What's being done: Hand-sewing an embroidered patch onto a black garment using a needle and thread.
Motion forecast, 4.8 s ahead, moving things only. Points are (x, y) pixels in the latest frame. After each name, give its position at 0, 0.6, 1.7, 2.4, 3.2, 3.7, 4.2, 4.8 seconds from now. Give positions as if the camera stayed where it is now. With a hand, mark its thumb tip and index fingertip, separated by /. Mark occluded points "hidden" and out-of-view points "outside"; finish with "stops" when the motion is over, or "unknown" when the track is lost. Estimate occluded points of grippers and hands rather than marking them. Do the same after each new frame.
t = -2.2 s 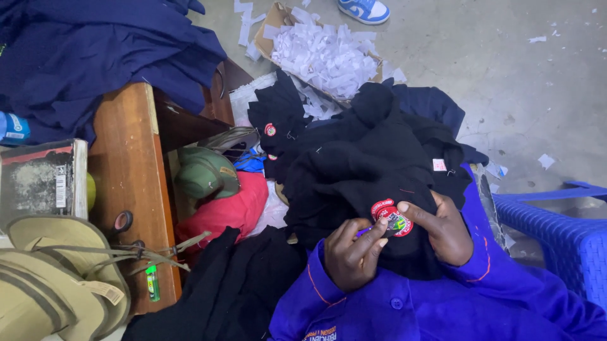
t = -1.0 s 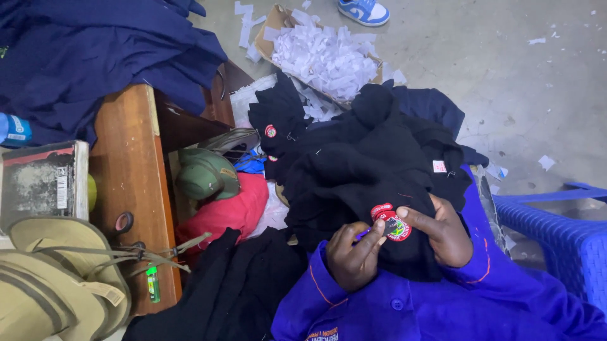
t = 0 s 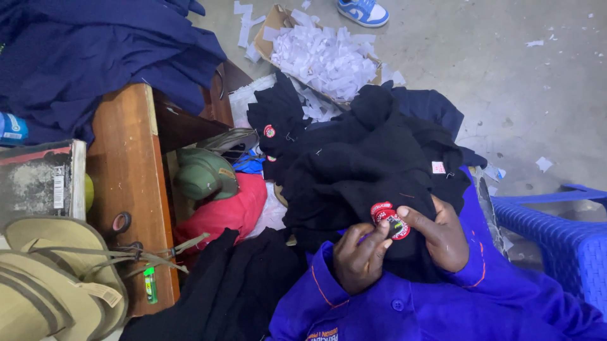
right hand: (400, 209)/(407, 215) (398, 208)/(411, 218) (398, 207)/(407, 215) (414, 199)/(396, 201) (408, 200)/(404, 215) (406, 200)/(398, 212) (409, 198)/(398, 209) (411, 198)/(400, 209)

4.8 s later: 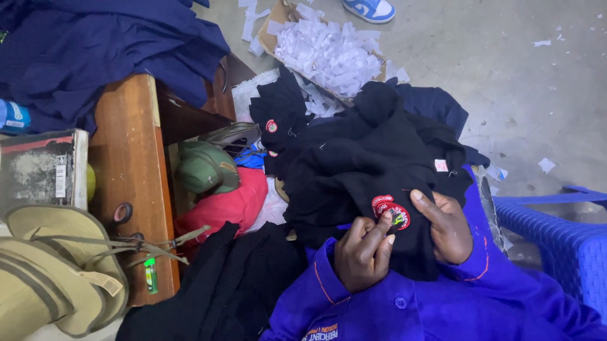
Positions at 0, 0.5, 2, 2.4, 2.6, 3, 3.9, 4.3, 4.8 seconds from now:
black sweater with red patch: (376, 192) (376, 191) (386, 186) (379, 183) (376, 167) (370, 178) (376, 179) (372, 181) (369, 181)
purple thread snips: (390, 225) (390, 226) hidden hidden hidden (358, 197) (358, 199) (373, 207) (374, 212)
left hand: (390, 238)/(388, 215) (387, 237)/(387, 215) (359, 197)/(367, 175) (327, 171)/(334, 155) (409, 229)/(430, 210) (369, 194)/(366, 176) (369, 194)/(366, 186) (379, 213)/(370, 193) (379, 208)/(374, 192)
right hand: (413, 193)/(402, 205) (408, 195)/(395, 203) (405, 176)/(382, 183) (412, 173)/(386, 173) (418, 201)/(413, 169) (397, 178)/(387, 163) (397, 184)/(404, 178) stops

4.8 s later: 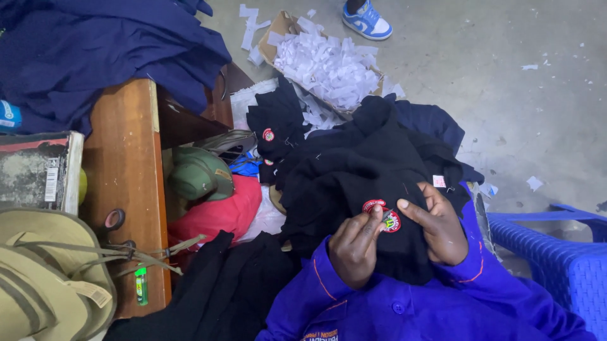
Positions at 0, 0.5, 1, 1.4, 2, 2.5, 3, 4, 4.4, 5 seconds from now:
purple thread snips: (377, 227) (382, 226) (378, 227) (382, 228) (382, 230) (377, 229) (375, 229) (378, 227) (351, 229) (348, 218)
left hand: (382, 223)/(378, 207) (383, 234)/(382, 222) (383, 234)/(385, 223) (383, 232)/(386, 225) (380, 238)/(379, 230) (379, 241)/(382, 230) (380, 240)/(383, 229) (378, 236)/(383, 231) (367, 223)/(365, 208) (356, 231)/(349, 215)
right hand: (401, 203)/(406, 194) (401, 199)/(402, 192) (396, 200)/(401, 198) (398, 200)/(402, 199) (402, 197)/(397, 189) (403, 198)/(394, 190) (403, 196)/(396, 191) (396, 197)/(390, 194) (400, 234)/(397, 191) (413, 216)/(394, 204)

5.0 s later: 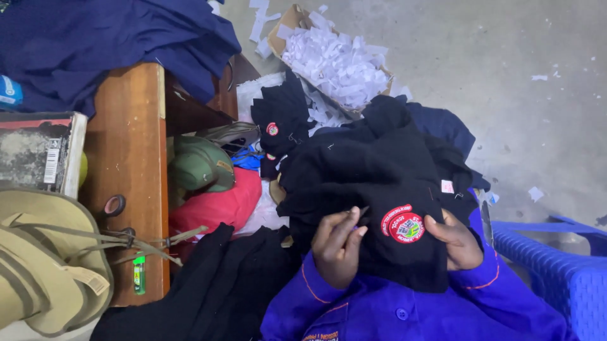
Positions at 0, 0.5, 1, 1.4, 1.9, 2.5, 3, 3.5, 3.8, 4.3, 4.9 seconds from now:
purple thread snips: (358, 218) (378, 226) (377, 228) (381, 226) (388, 224) (355, 218) (390, 234) stops
left hand: (365, 231)/(361, 215) (374, 230)/(373, 220) (376, 234)/(376, 223) (409, 326)/(430, 321) (400, 221)/(399, 200) (382, 219)/(373, 214) (396, 242)/(392, 217) (391, 237)/(392, 219) (402, 245)/(395, 224) stops
right hand: (424, 220)/(403, 206) (421, 224)/(401, 210) (427, 221)/(404, 208) (427, 199)/(393, 200) (417, 200)/(406, 205) (415, 212)/(423, 198) (416, 209)/(423, 204) stops

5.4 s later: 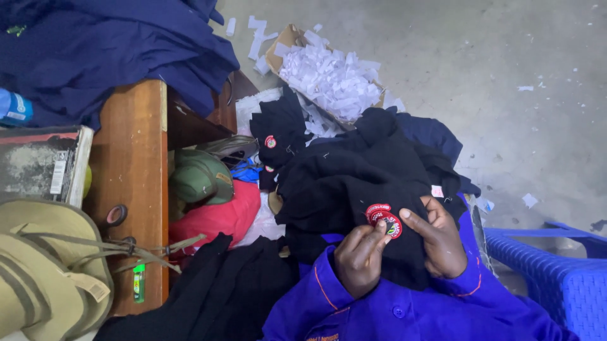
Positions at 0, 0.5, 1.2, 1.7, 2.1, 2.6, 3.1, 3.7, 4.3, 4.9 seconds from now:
black sweater with red patch: (376, 199) (377, 199) (375, 196) (411, 213) (401, 221) (388, 245) (388, 245) (388, 245) hidden hidden
black sweater with red patch: (280, 128) (280, 128) (280, 128) (280, 128) (280, 128) (303, 118) (305, 140) (332, 157) (390, 183) (411, 193)
purple thread snips: (384, 230) (386, 229) (387, 244) (387, 253) (356, 236) (323, 197) (299, 167) (335, 233) hidden hidden
left hand: (387, 235)/(384, 222) (386, 235)/(386, 223) (372, 255)/(383, 247) (386, 256)/(390, 240) (343, 229)/(373, 237) (309, 162)/(308, 163) (308, 159)/(308, 149) (352, 231)/(340, 195) (377, 228)/(394, 217) (383, 226)/(399, 222)
right hand: (404, 211)/(410, 205) (405, 211)/(411, 205) (410, 205)/(407, 207) (464, 206)/(464, 183) (411, 232)/(397, 204) (383, 292)/(389, 238) (409, 236)/(394, 231) (361, 190)/(378, 140) (453, 188)/(424, 172) (453, 167)/(452, 171)

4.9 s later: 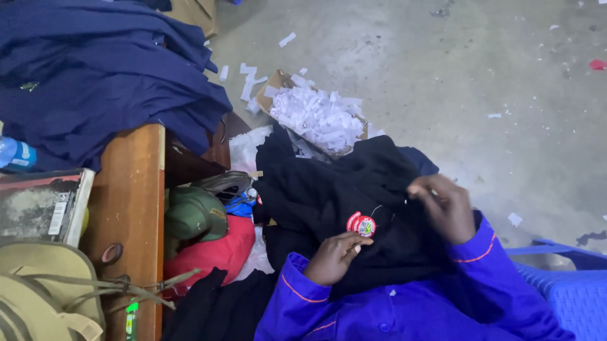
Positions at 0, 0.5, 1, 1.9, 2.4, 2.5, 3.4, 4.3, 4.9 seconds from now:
black sweater with red patch: (356, 210) (349, 193) (341, 180) (348, 197) (360, 202) (358, 202) (351, 192) (351, 192) (350, 198)
purple thread snips: hidden hidden (335, 233) (348, 250) (350, 250) (350, 247) (355, 250) (355, 243) (356, 243)
left hand: (359, 248)/(373, 244) (352, 242)/(362, 236) (345, 237)/(338, 213) (359, 250)/(356, 234) (357, 254)/(356, 237) (358, 252)/(355, 235) (358, 253)/(359, 242) (356, 247)/(354, 235) (357, 246)/(354, 234)
right hand: (412, 191)/(412, 194) (384, 135)/(394, 111) (368, 228)/(366, 226) (386, 244)/(367, 239) (387, 228)/(375, 221) (387, 230)/(375, 222) (390, 229)/(387, 232) (389, 233)/(375, 232) (390, 236)/(377, 232)

